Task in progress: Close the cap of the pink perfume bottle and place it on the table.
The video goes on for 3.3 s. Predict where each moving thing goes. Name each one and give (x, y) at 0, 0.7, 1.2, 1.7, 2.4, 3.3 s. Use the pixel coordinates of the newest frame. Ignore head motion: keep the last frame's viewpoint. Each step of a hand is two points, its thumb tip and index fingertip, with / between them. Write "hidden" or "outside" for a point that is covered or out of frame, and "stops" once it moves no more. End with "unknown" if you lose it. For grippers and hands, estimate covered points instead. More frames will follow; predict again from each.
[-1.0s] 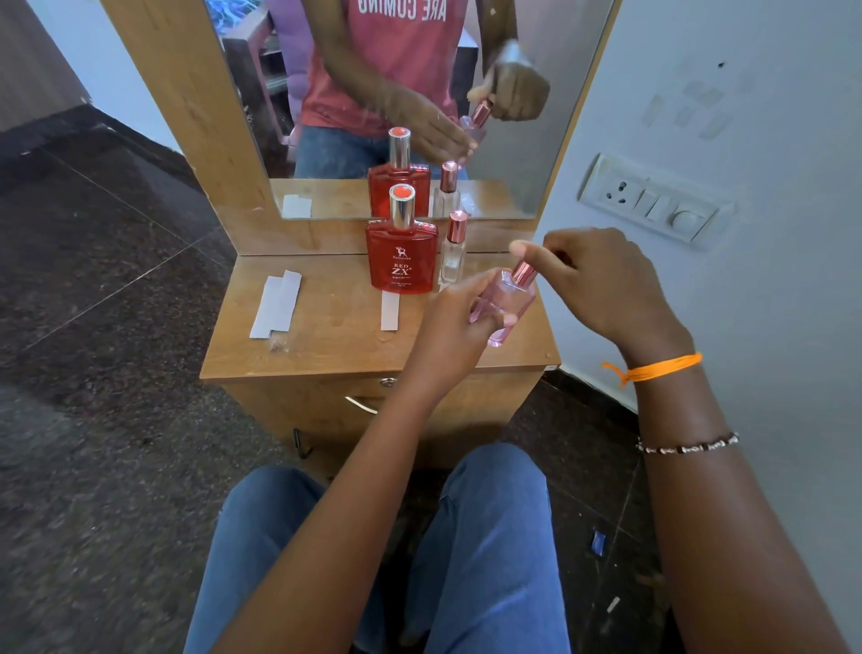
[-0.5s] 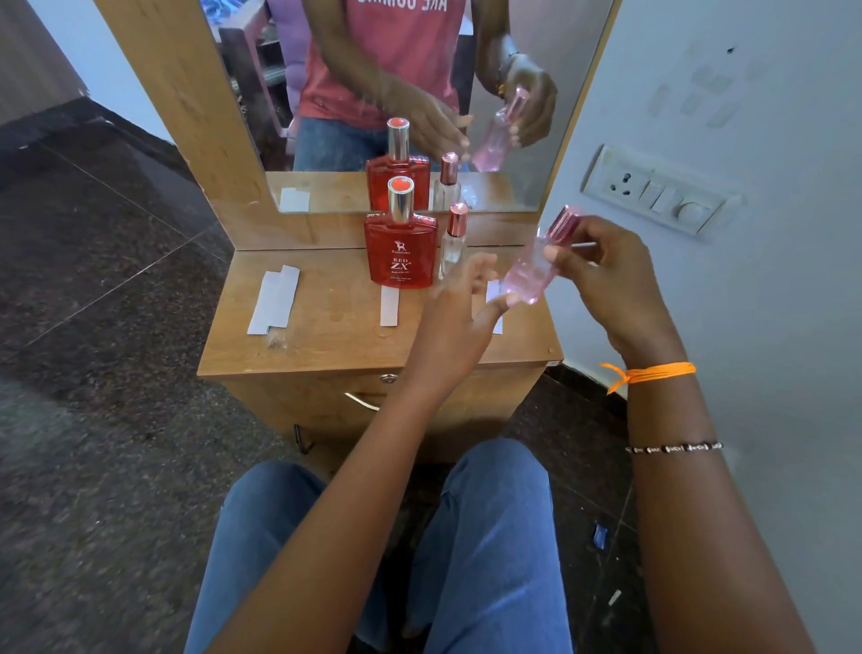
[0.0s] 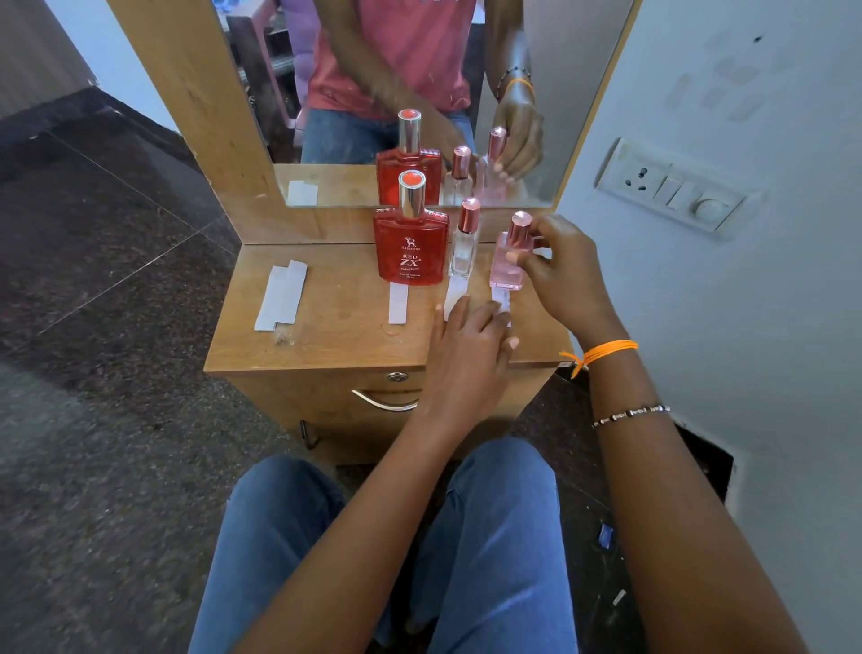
left hand: (506, 334)/(508, 308) (506, 332)/(506, 298) (485, 346)/(461, 296) (488, 345)/(467, 299) (384, 357)/(369, 317) (368, 386)/(370, 342)
right hand: (515, 255)/(511, 237) (525, 255)/(514, 216) (498, 307)/(513, 306) (504, 306)/(516, 304) (425, 346)/(426, 339) (433, 373)/(424, 365)

